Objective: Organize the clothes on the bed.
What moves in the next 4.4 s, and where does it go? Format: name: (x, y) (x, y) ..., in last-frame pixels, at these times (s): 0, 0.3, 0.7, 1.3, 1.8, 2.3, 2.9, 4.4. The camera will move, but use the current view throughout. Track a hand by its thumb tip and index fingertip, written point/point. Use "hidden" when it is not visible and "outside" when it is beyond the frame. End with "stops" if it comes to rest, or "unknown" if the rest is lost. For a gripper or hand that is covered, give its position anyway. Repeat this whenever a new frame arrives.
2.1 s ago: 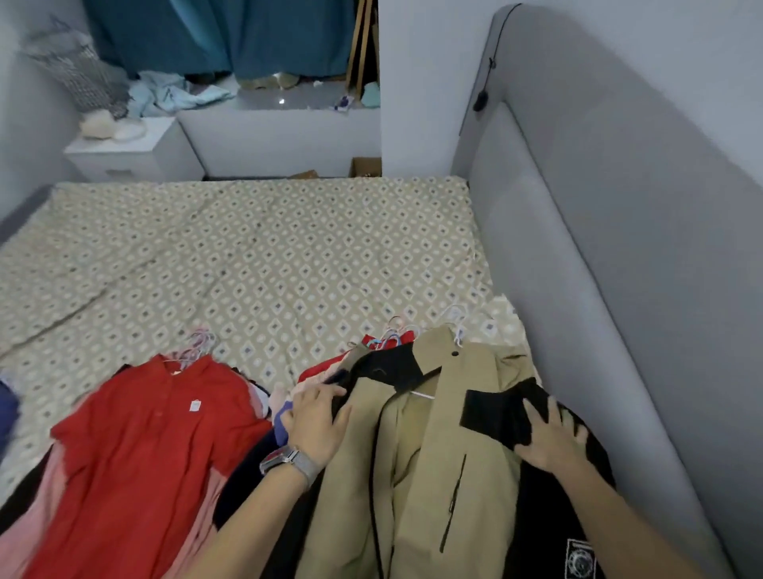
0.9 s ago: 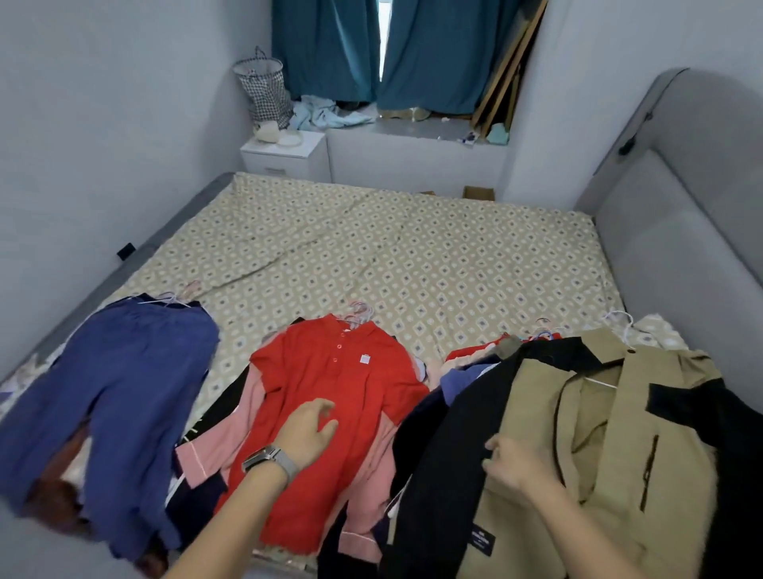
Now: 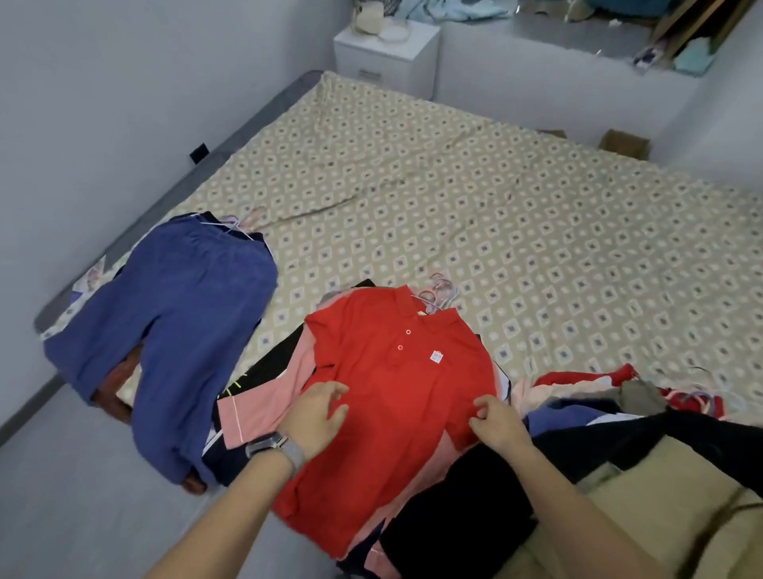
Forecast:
red polo shirt on hanger: (387, 400) (387, 400) (387, 391) (375, 396) (338, 462) outside outside outside
left hand: (345, 405)/(347, 388) (357, 366)/(356, 355) (353, 367)/(350, 355) (345, 337)/(336, 320) (244, 382)/(257, 357) outside unknown
right hand: (471, 422)/(474, 406) (465, 374)/(476, 358) (449, 342)/(467, 335) (422, 321)/(434, 333) (359, 431)/(426, 453) outside unknown

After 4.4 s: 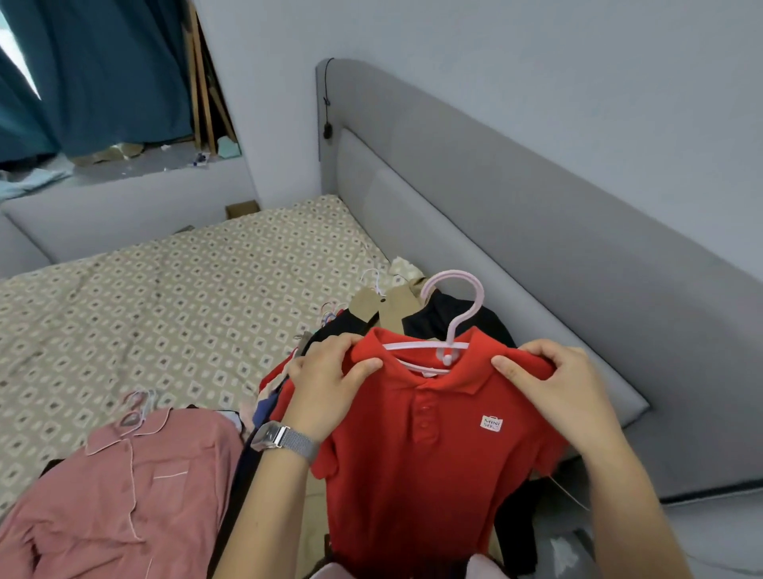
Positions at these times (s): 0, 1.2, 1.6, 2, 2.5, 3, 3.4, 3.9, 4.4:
red polo shirt on hanger: (423, 454) (409, 384) stops
left hand: (378, 355)/(374, 345) (330, 371)/(318, 364) (207, 480)/(191, 467) outside outside (33, 544)/(38, 527) (82, 485)/(77, 472) (92, 458)/(85, 448) (92, 458)/(87, 463)
right hand: (493, 356)/(505, 359) (427, 336)/(420, 328) (334, 373)/(322, 365) (177, 528)/(167, 527) (202, 502)/(180, 506) (189, 470)/(186, 457) (182, 447)/(186, 422) (180, 445)/(188, 410) (182, 444)/(189, 423)

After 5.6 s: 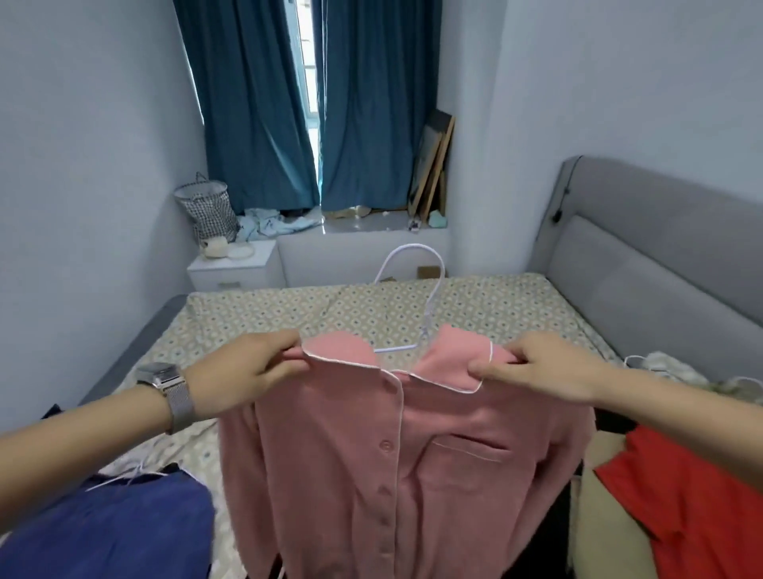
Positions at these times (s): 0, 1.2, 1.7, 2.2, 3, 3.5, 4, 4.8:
pink pajama shirt on hanger: (399, 466) outside outside (724, 544) (648, 499) stops
navy track pants on hanger: (443, 507) (443, 507) (443, 507) (443, 507) (443, 507) (443, 507) (443, 507) (393, 538)
left hand: (310, 364)/(295, 368) outside outside (715, 440)/(697, 428) outside/(463, 570) outside (317, 569)/(305, 552) (359, 487)/(337, 464)
right hand: (470, 370)/(524, 372) outside outside outside (617, 470)/(592, 447) (491, 548)/(473, 508) (452, 506)/(445, 485) (421, 493)/(427, 444)

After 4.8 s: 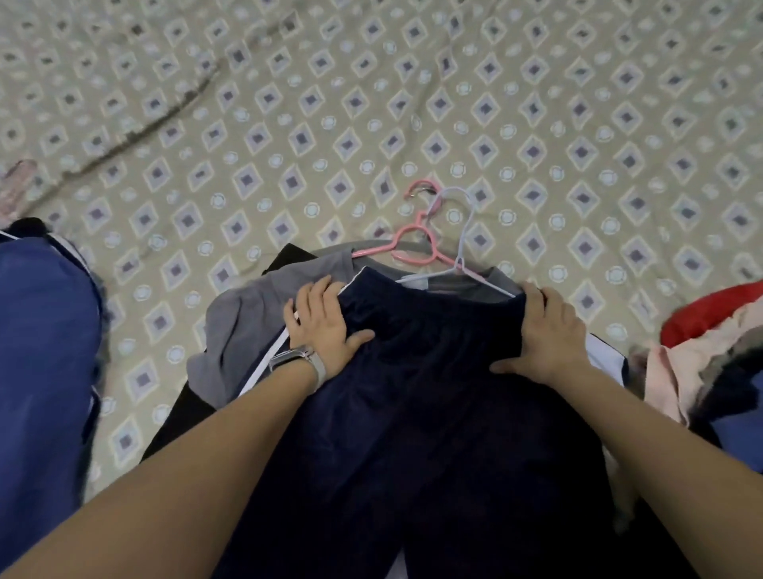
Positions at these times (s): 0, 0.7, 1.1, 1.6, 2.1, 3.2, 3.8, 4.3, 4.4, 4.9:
navy track pants on hanger: (417, 418) (420, 419) (406, 469) outside outside outside (18, 399) (154, 389) (162, 392) (169, 394)
left hand: (370, 327)/(335, 280) (365, 317)/(339, 279) (332, 361)/(312, 378) unknown
right hand: (486, 366)/(525, 280) (488, 373)/(526, 289) (561, 390)/(582, 373) unknown

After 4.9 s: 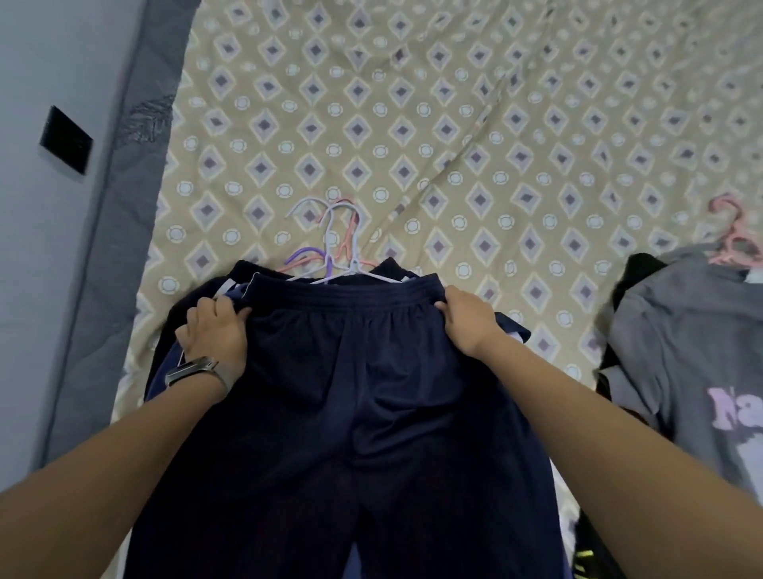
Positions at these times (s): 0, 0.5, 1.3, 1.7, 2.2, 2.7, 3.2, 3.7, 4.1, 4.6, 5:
navy track pants on hanger: (352, 424) (310, 399) (262, 335) stops
gray printed T-shirt on hanger: (703, 382) (703, 382) (753, 424) (736, 423) (737, 423) outside outside hidden hidden hidden hidden
left hand: (239, 311)/(221, 315) (325, 311)/(295, 279) (700, 289)/(671, 266) (680, 291)/(643, 262) (662, 284)/(645, 268) (706, 307)/(680, 309) unknown
right hand: (439, 298)/(446, 306) (492, 292)/(490, 298) outside outside outside outside unknown

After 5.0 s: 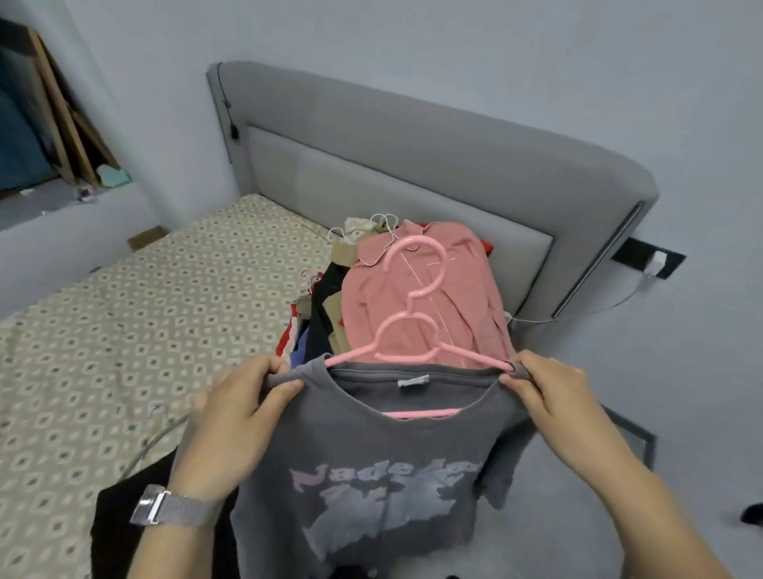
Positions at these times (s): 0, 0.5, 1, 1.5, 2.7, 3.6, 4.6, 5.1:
gray printed T-shirt on hanger: (381, 472) (443, 274) (449, 230) (421, 260) (418, 272) (372, 296) hidden hidden
left hand: (296, 376)/(287, 387) (360, 241)/(356, 255) (385, 223)/(383, 229) (350, 253)/(348, 260) (323, 298)/(314, 296) (161, 562)/(143, 563) (138, 496)/(93, 514) (138, 493)/(97, 510)
right hand: (501, 378)/(514, 391) (511, 193)/(510, 198) (459, 191)/(463, 194) (413, 227)/(416, 230) (399, 235)/(395, 232) (280, 376)/(266, 374) (215, 420)/(226, 396) (216, 412)/(228, 397)

